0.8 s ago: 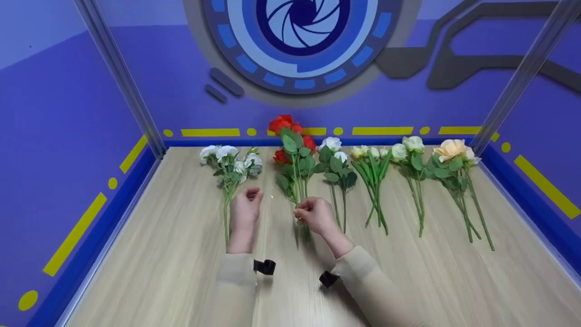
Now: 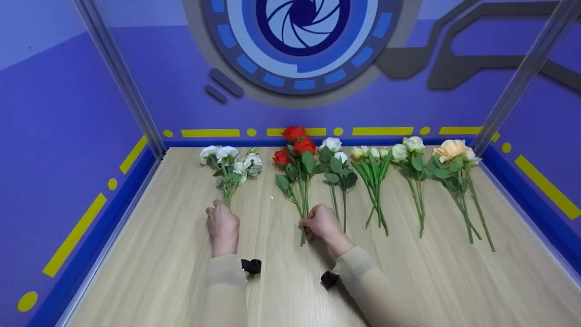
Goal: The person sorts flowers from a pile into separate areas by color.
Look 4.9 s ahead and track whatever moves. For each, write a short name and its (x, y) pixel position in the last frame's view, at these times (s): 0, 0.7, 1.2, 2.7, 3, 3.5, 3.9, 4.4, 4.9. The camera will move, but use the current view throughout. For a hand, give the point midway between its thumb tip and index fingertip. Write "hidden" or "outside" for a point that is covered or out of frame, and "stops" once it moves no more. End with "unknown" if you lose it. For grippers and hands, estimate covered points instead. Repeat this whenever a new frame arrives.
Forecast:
leafy white flower stem: (225, 179) (225, 180) (226, 180) (242, 151) (260, 147) (288, 151) (336, 153) (339, 170) (338, 176)
left hand: (229, 214) (230, 219) (237, 216) (262, 195) (282, 196) (293, 195) (264, 191) (241, 193) (232, 215)
right hand: (306, 227) (306, 226) (306, 226) (295, 218) (284, 219) (296, 216) (333, 206) (345, 217) (347, 227)

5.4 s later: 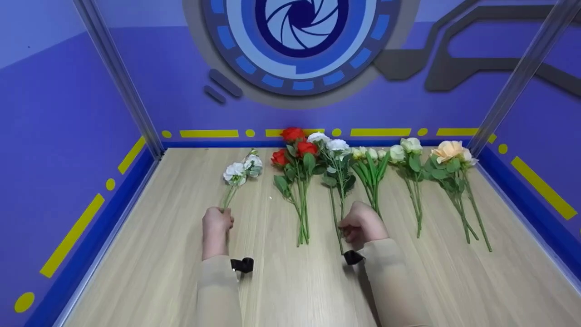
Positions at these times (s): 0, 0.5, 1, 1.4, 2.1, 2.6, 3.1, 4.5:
white flower stem with green bud: (229, 193) (230, 195) (232, 187) (243, 177) (268, 174) (287, 173) (315, 173) (335, 176)
left hand: (233, 215) (234, 213) (236, 202) (250, 195) (276, 190) (295, 190) (320, 187) (337, 203)
right hand: (343, 231) (343, 228) (334, 223) (319, 220) (286, 220) (300, 223) (324, 213) (345, 215)

